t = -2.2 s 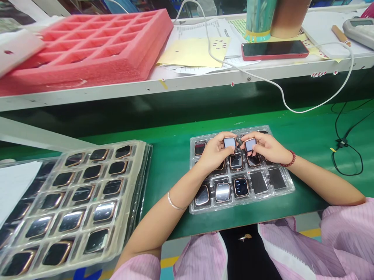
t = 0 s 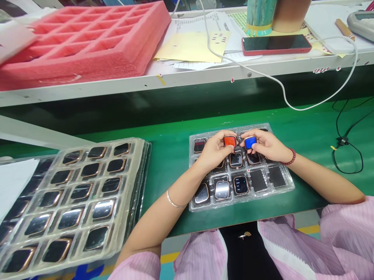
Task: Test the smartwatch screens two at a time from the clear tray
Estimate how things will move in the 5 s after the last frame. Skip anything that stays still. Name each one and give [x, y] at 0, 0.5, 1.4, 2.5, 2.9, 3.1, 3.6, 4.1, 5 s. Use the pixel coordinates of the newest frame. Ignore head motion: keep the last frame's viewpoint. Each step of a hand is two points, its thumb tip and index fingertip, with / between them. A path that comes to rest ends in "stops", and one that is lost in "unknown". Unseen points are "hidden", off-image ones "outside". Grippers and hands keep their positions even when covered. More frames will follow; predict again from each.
left hand: [235, 149]/[236, 136] [237, 147]/[236, 137] [238, 139]/[237, 141] [235, 148]/[237, 132] [237, 149]/[237, 135] [239, 146]/[237, 138] [235, 150]/[238, 136] stops

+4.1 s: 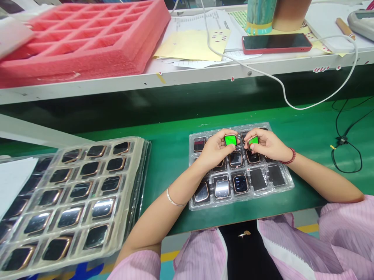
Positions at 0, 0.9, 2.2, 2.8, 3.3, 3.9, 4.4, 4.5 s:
rose-gold square smartwatch: [230, 141] [229, 140] [227, 130] [232, 139] [233, 141] stops
rose-gold square smartwatch: [253, 142] [249, 141] [251, 128] [253, 139] [254, 140] stops
left hand: [237, 148]/[237, 135] [235, 148]/[236, 133] [231, 132]/[233, 128] [237, 146]/[238, 130] [238, 146]/[240, 134] [237, 151]/[241, 136] [240, 147]/[240, 138] [239, 146]/[241, 139]
right hand: [248, 149]/[245, 141] [250, 149]/[241, 137] [255, 134]/[247, 128] [247, 148]/[245, 136] [247, 148]/[246, 140] stops

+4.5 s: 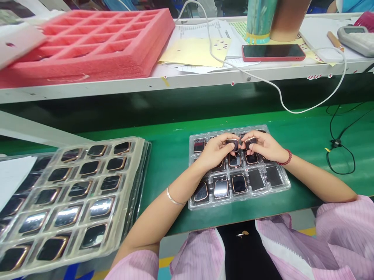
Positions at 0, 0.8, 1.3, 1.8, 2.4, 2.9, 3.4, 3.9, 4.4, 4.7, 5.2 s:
rose-gold square smartwatch: [232, 145] [232, 142] [242, 255] [216, 183] [228, 143] [231, 147] [226, 150] [217, 155] [228, 141] stops
rose-gold square smartwatch: [251, 143] [251, 142] [251, 142] [249, 158] hidden [253, 145] [250, 142] [247, 140] stops
left hand: [238, 146]/[240, 140] [234, 151]/[236, 135] outside [215, 202]/[228, 172] [233, 151]/[234, 136] [235, 152]/[239, 141] unknown
right hand: [246, 148]/[242, 141] [249, 152]/[243, 142] [248, 143]/[242, 137] [254, 156]/[239, 151] unknown

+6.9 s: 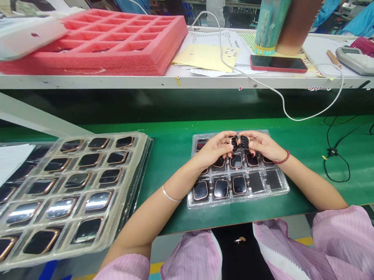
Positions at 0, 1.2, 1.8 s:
rose-gold square smartwatch: [244, 142] [248, 142] [276, 179]
left hand: [236, 146]/[236, 135] [235, 144]/[235, 137] [266, 179]/[265, 182]
right hand: [247, 144]/[239, 136] [247, 140]/[242, 136] [275, 177]/[270, 178]

